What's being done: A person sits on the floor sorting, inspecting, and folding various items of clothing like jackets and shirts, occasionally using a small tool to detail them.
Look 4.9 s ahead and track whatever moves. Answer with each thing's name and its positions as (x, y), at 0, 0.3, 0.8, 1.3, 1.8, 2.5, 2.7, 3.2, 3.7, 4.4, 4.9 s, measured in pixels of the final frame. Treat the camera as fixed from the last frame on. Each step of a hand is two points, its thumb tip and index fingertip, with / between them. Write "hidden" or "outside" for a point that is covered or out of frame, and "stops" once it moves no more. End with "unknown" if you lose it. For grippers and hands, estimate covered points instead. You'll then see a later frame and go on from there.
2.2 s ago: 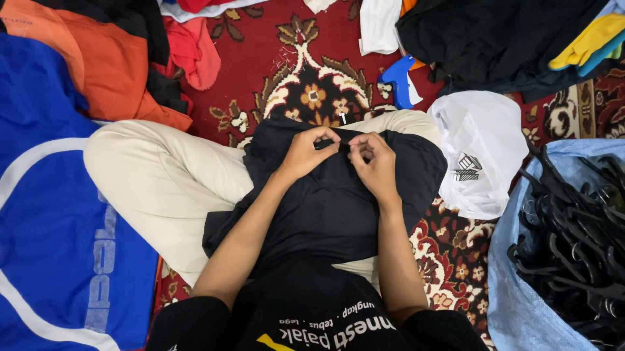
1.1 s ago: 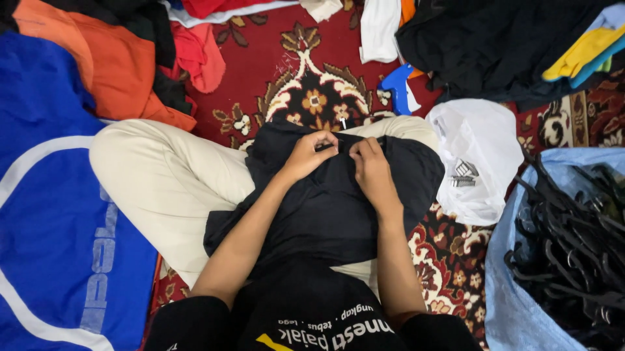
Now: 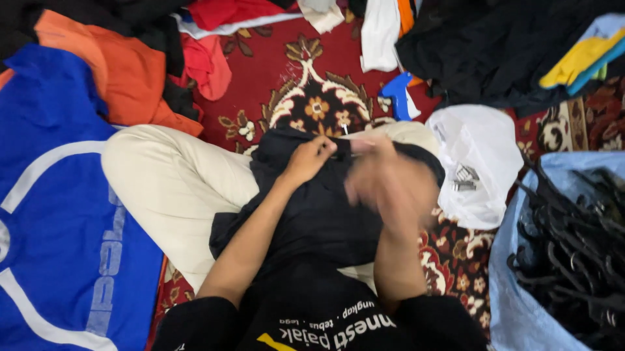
black shirt: (324, 205) (333, 202) (337, 204) (338, 204) (332, 209) stops
left hand: (332, 149)/(332, 149) (319, 149)/(316, 140) (312, 148)/(305, 137) (309, 152)/(297, 147) (302, 151)/(301, 158) (304, 170)/(304, 175) (311, 178)/(307, 179) (312, 180)/(310, 186) (316, 177)/(310, 185) (311, 179)/(310, 186) (310, 179)/(312, 187)
right hand: (349, 178)/(351, 184) (385, 238)/(392, 242) (396, 278)/(411, 278) (415, 293)/(434, 290) (329, 136)/(327, 130) (298, 139)/(296, 134) (292, 135)/(295, 136) (301, 132)/(302, 133) (306, 148)/(300, 143) (304, 122)/(302, 122) (276, 149)/(277, 146)

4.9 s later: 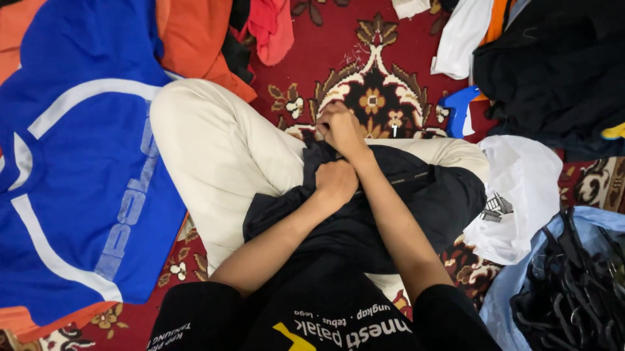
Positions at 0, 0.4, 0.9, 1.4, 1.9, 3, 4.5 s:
right hand: (317, 130)/(320, 127) (314, 130)/(320, 127) (327, 113)/(330, 113) (319, 115)/(306, 113) (311, 122)/(314, 122) (322, 91)/(324, 94) (358, 70)/(357, 67)

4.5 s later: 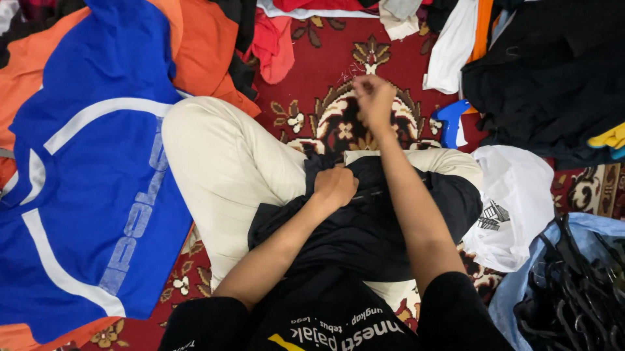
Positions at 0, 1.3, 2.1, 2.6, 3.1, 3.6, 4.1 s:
left hand: (350, 176)/(342, 183) (367, 170)/(372, 142) (334, 174)/(358, 152) (336, 174)/(355, 141) (339, 178)/(351, 143) (340, 182)/(354, 150) (331, 172)/(338, 155)
right hand: (354, 85)/(353, 82) (397, 160)/(396, 162) (394, 148)/(403, 164) (361, 176)/(356, 173) (354, 183)/(356, 177) (351, 183)/(353, 178) (381, 97)/(379, 97)

